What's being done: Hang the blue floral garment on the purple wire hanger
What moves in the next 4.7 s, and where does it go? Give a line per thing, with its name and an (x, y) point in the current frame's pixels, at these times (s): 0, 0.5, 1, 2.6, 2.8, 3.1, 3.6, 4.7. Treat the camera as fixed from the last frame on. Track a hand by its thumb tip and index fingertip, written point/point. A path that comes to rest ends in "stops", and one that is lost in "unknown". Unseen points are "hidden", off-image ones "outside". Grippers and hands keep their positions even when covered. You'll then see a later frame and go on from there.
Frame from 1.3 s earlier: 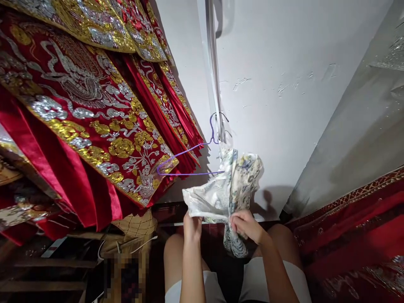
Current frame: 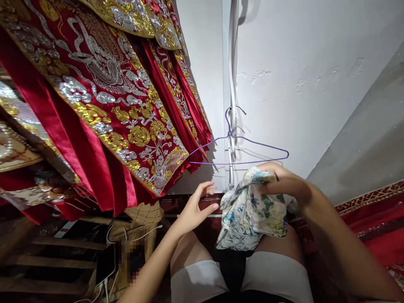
blue floral garment: (249, 210) (244, 211) (235, 199) (242, 187) (253, 182) (234, 218) (208, 243) (220, 191)
purple wire hanger: (234, 147) (234, 147) (234, 147) (232, 142) (222, 133) (197, 159) (201, 201) (232, 147)
left hand: (219, 206)/(217, 188) (230, 224)/(228, 223) (196, 202)/(198, 203) (207, 144)/(207, 151) (213, 141)/(207, 149) (212, 149)/(207, 155) (251, 168)/(257, 171) (199, 195)/(201, 196)
right hand: (256, 194)/(250, 193) (253, 158)/(252, 153) (251, 162)/(254, 168) (287, 151)/(279, 158) (307, 130)/(278, 147) (257, 191)/(244, 181) (231, 192)/(239, 163) (246, 194)/(245, 201)

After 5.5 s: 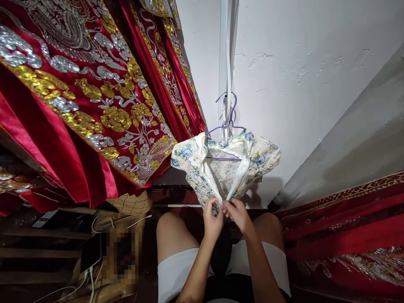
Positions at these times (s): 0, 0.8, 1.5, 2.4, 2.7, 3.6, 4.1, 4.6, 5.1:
blue floral garment: (224, 168) (222, 170) (223, 172) (227, 176) (223, 171) (241, 214) (232, 208) (214, 198) (226, 188)
purple wire hanger: (225, 139) (225, 139) (225, 139) (225, 139) (225, 139) (225, 139) (225, 139) (225, 139) (233, 142)
left hand: (222, 207)/(220, 204) (223, 206)/(220, 205) (222, 205)/(221, 207) (230, 144)/(230, 145) (188, 138)/(187, 139) (247, 207)/(247, 211) (226, 192)/(220, 204) (188, 189)/(179, 197) (199, 146)/(202, 141)
right hand: (221, 201)/(224, 207) (224, 203)/(227, 208) (225, 154)/(232, 155) (229, 145)/(233, 150) (234, 168)/(233, 171) (247, 189)/(234, 197) (235, 188)/(238, 191) (241, 163)/(235, 164) (259, 176)/(244, 165)

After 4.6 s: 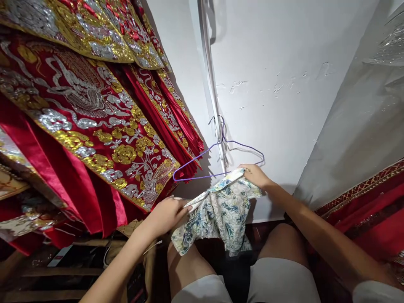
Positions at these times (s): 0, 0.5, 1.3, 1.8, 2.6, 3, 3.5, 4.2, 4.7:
blue floral garment: (220, 212) (228, 200) (248, 191) (270, 234) (206, 207) (228, 191) (236, 194) (226, 184) (229, 183)
purple wire hanger: (221, 154) (230, 154) (224, 145) (224, 177) (205, 159) (220, 146) (224, 154) (220, 153) (220, 153)
left hand: (193, 207)/(185, 215) (198, 164)/(200, 159) (204, 152)/(202, 146) (222, 173)/(222, 172) (197, 149)/(192, 143) (211, 131)/(209, 131) (212, 163)/(210, 148) (211, 191)/(212, 192) (230, 216)/(225, 207)
right hand: (241, 174)/(236, 175) (260, 185)/(243, 175) (247, 150)/(247, 151) (254, 210)/(251, 204) (240, 142)/(238, 144) (253, 132)/(257, 137) (265, 154)/(265, 155) (229, 188)/(232, 199) (232, 203)/(234, 212)

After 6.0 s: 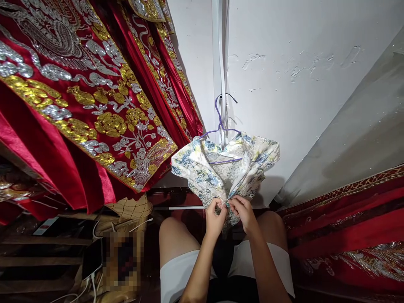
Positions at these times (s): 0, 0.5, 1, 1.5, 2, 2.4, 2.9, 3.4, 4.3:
blue floral garment: (226, 173) (226, 174) (224, 173) (222, 175) (223, 177) (220, 177) (229, 193) (232, 215) (222, 191)
left hand: (224, 205)/(224, 208) (225, 205)/(224, 209) (225, 206)/(224, 208) (225, 201)/(223, 207) (218, 153)/(221, 154) (158, 172)/(162, 177) (197, 187)/(200, 188) (235, 196)/(235, 179) (178, 185)/(177, 189)
right hand: (228, 199)/(233, 207) (232, 194)/(236, 201) (229, 168)/(233, 175) (226, 156)/(229, 162) (228, 161)/(231, 170) (229, 194)/(238, 203) (226, 199)/(227, 206) (243, 186)/(227, 194) (244, 160)/(237, 159)

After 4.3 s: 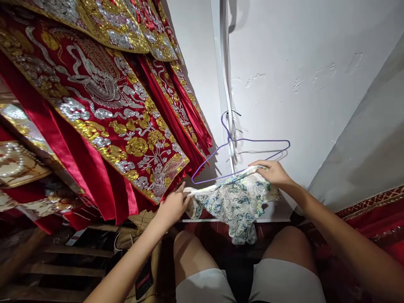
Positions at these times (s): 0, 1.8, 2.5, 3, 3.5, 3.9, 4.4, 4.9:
blue floral garment: (235, 202) (238, 193) (238, 217) (223, 261) (232, 198) (238, 195) (224, 194) (218, 194)
purple wire hanger: (236, 153) (226, 144) (202, 166) (217, 203) (253, 145) (237, 153) (234, 149) (234, 149)
left hand: (191, 196)/(191, 200) (190, 159)/(192, 164) (207, 157)/(210, 166) (239, 196)/(263, 193) (173, 162)/(196, 165) (206, 196)/(206, 195) (205, 206)/(204, 203) (198, 212)/(190, 208)

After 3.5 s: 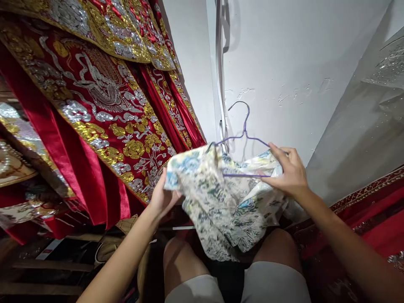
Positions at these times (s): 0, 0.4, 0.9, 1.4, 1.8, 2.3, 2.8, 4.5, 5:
blue floral garment: (224, 200) (230, 198) (217, 198) (211, 198) (233, 190) (234, 189) (230, 190) (233, 189) (236, 203)
purple wire hanger: (244, 151) (229, 158) (227, 155) stops
left hand: (169, 166)/(191, 169) (200, 200)/(199, 199) (198, 210)/(197, 207) (190, 216)/(183, 213) (233, 225)/(232, 225) (233, 224)/(231, 225) (233, 220)/(227, 219) (195, 197)/(196, 201) (208, 200)/(212, 201)
right hand: (260, 172)/(265, 146) (252, 177)/(245, 152) (240, 202)/(237, 209) (232, 215)/(236, 226) (230, 218)/(235, 231) (233, 221)/(236, 227) (230, 197)/(237, 206) (238, 215)/(243, 225) (236, 214)/(239, 221)

